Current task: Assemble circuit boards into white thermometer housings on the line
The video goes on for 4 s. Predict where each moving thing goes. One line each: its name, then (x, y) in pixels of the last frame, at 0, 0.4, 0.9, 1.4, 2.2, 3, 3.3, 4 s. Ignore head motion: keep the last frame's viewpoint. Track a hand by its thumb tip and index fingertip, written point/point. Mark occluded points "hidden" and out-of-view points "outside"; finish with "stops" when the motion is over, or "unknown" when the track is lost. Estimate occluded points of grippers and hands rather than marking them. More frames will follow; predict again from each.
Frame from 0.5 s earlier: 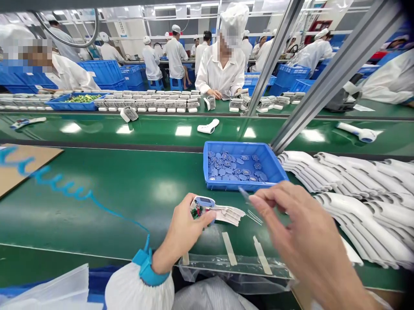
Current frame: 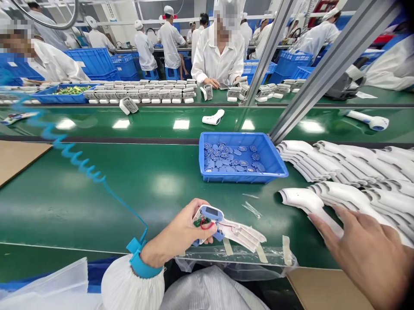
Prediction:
thermometer body with circuit board: (223, 228) (220, 221) (213, 210) (209, 216) (206, 215) (174, 193) (180, 184) (205, 188)
white housing half shell: (310, 207) (273, 213) (218, 222) (203, 224) (203, 218) (173, 194) (181, 186) (205, 189)
left hand: (222, 224)/(213, 215) (218, 210)/(215, 216) (223, 223)/(219, 214) (218, 233)/(218, 230) (212, 226)/(207, 222) (180, 198)/(179, 192) (181, 189)/(180, 184) (211, 189)/(210, 191)

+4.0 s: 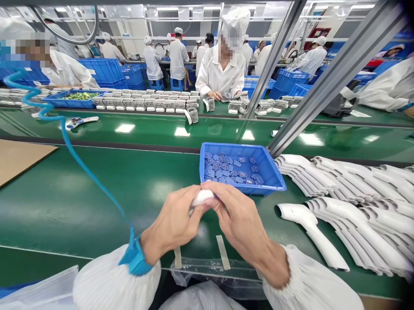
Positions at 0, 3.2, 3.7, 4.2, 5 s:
thermometer body with circuit board: (204, 198) (250, 132) stops
thermometer body with circuit board: (81, 122) (81, 122) (81, 122) (182, 154) (236, 229)
white housing half shell: (204, 199) (250, 132) stops
left hand: (209, 200)/(209, 202) (149, 151)/(146, 152) (137, 129)/(132, 129) (164, 166)/(162, 168) (218, 220)/(217, 212)

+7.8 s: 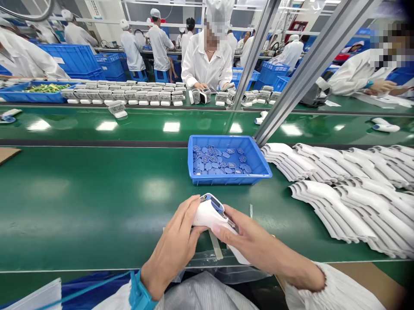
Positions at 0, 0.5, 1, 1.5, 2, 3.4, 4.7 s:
thermometer body with circuit board: (215, 209) (208, 220) (207, 222) (205, 224) (184, 211) (202, 190) (180, 213)
white housing half shell: (217, 225) (204, 225) (206, 224) (209, 223) (187, 214) (201, 194) (181, 213)
blue oval battery cover: hidden hidden hidden hidden hidden (216, 189) (198, 233)
left hand: (201, 224)/(203, 202) (208, 229)/(200, 231) (201, 231)/(203, 235) (217, 232)/(209, 225) (174, 218)/(175, 195) (196, 195)/(197, 194) (155, 178)/(165, 198)
right hand: (215, 225)/(208, 221) (218, 228)/(209, 225) (188, 191)/(202, 216) (203, 188)/(209, 215) (230, 165)/(222, 163) (216, 192)/(202, 174) (181, 221)/(182, 216)

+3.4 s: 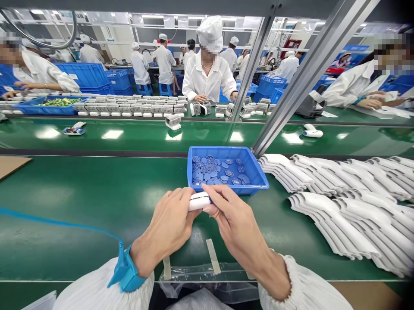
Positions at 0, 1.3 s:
thermometer body with circuit board: (199, 201) (178, 223)
white housing half shell: (199, 204) (179, 223)
blue oval battery cover: (211, 200) (194, 244)
left hand: (193, 205)/(195, 204) (155, 188)/(164, 207)
right hand: (211, 203)/(198, 185) (179, 231)/(180, 226)

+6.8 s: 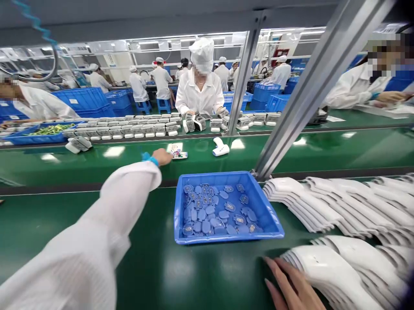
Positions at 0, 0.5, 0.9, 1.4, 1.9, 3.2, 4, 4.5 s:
thermometer body with circuit board: (176, 152) (176, 154) (181, 194) outside outside outside outside outside
white housing half shell: hidden hidden (398, 295) (398, 295) (398, 295) hidden outside outside
left hand: (174, 157)/(169, 158) (184, 153)/(180, 151) unknown

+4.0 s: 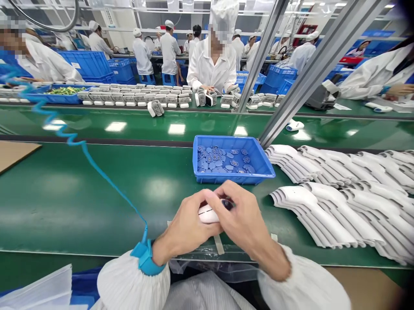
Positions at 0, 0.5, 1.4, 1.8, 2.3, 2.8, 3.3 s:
thermometer body with circuit board: (213, 209) (210, 213) (183, 187) (196, 185) (207, 184) (208, 204) (206, 211)
white housing half shell: (210, 216) (211, 215) (185, 189) (198, 188) (208, 188) (209, 208) (205, 208)
blue oval battery cover: hidden hidden hidden (218, 169) (223, 180) hidden hidden
left hand: (223, 223)/(216, 212) (219, 226)/(217, 217) (171, 194)/(175, 193) (201, 190)/(199, 187) (211, 192)/(213, 181) (204, 191)/(198, 200) (201, 196)/(199, 199)
right hand: (211, 194)/(217, 204) (216, 181)/(225, 209) (218, 166)/(218, 161) (219, 165)/(215, 165) (216, 186)/(216, 180) (218, 212)/(215, 206) (220, 211)/(214, 229)

